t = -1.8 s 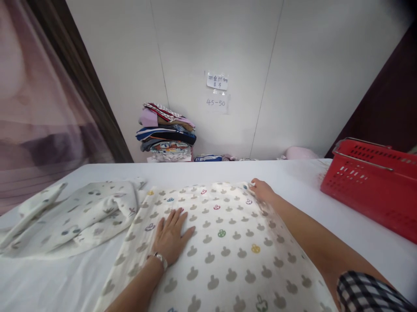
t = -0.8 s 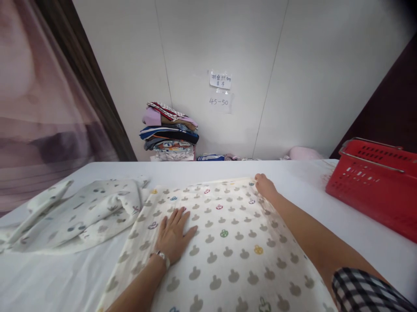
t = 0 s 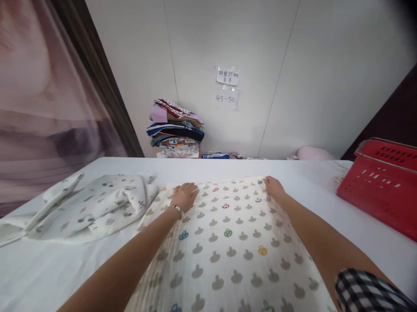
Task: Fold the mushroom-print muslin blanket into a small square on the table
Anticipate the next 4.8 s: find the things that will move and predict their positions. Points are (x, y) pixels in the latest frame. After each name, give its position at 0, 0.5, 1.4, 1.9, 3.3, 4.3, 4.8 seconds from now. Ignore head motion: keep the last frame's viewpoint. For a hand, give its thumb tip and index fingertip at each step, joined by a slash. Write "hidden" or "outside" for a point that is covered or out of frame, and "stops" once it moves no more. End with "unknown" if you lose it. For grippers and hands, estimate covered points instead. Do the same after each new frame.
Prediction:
left hand: (197, 191)/(198, 188) (200, 187)/(202, 186) (199, 193)/(201, 193) (199, 193)/(202, 194) (204, 189)/(202, 190) (202, 182)/(200, 183) (202, 193)/(204, 192)
right hand: (265, 179)/(264, 182) (255, 183)/(250, 178) (255, 185)/(251, 186) (250, 185)/(247, 186) (245, 183)/(245, 184) (246, 179)/(246, 182) (246, 186)/(246, 190)

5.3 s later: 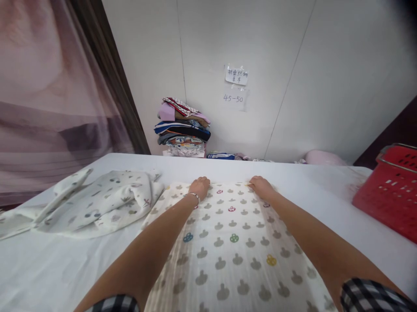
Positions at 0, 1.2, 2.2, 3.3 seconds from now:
left hand: (207, 185)/(209, 186) (207, 182)/(208, 183) (210, 188)/(212, 181) (189, 207)/(186, 194)
right hand: (250, 185)/(249, 187) (251, 180)/(249, 182) (246, 181)/(245, 178) (263, 206)/(264, 196)

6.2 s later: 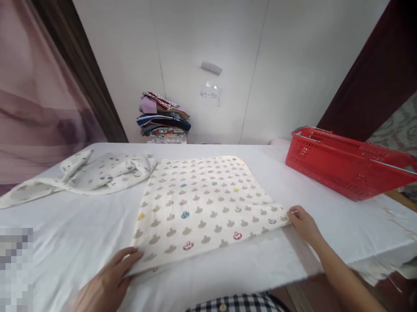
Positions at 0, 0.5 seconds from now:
right hand: (290, 210)/(291, 211) (289, 221)/(290, 218)

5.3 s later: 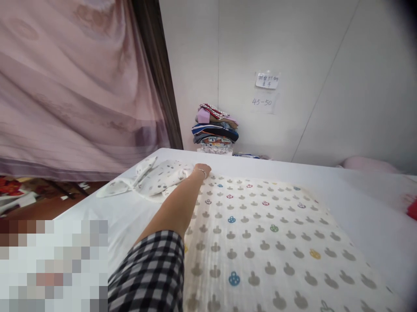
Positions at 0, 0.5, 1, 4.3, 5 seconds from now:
mushroom-print muslin blanket: (264, 239) (262, 240) (262, 245) (297, 107) (298, 227)
left hand: (212, 175)/(209, 173) (218, 188)/(218, 179) (208, 225)/(208, 209) (192, 56)/(188, 68) (203, 277)/(201, 269)

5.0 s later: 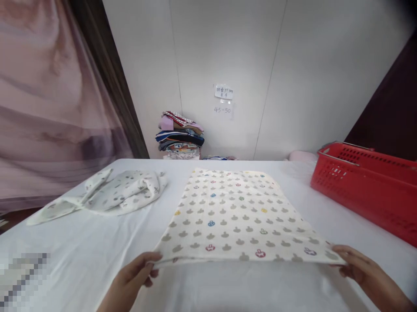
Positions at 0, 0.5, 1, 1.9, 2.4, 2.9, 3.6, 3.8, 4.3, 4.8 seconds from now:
mushroom-print muslin blanket: (236, 210) (236, 220) (232, 220) (234, 216) (233, 217) (234, 216) (236, 217) (237, 216) (237, 217) (239, 220)
right hand: (339, 255)/(331, 254) (329, 277)/(327, 278) (245, 201)/(244, 193) (240, 181)/(240, 177) (259, 175)/(260, 173) (268, 175)/(269, 181) (266, 176)/(267, 176) (256, 178)/(257, 173) (253, 182)/(256, 177) (253, 182)/(255, 177)

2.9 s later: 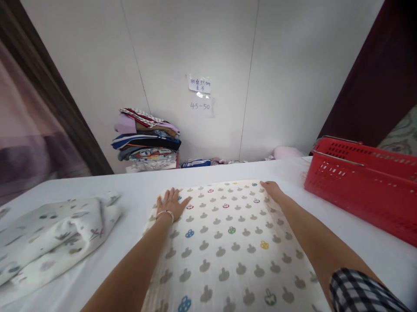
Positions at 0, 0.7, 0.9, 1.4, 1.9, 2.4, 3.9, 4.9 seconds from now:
mushroom-print muslin blanket: (223, 244) (227, 245) (228, 244) (228, 244) (231, 245) (230, 247) (230, 286) (230, 289)
left hand: (188, 198)/(177, 190) (189, 199)/(173, 193) (189, 199)/(173, 193) (169, 192)/(164, 191) unknown
right hand: (260, 182)/(261, 189) (258, 183)/(259, 182) (246, 187)/(247, 180) (244, 192)/(245, 185) (243, 193)/(244, 185) (244, 191)/(245, 185) outside outside

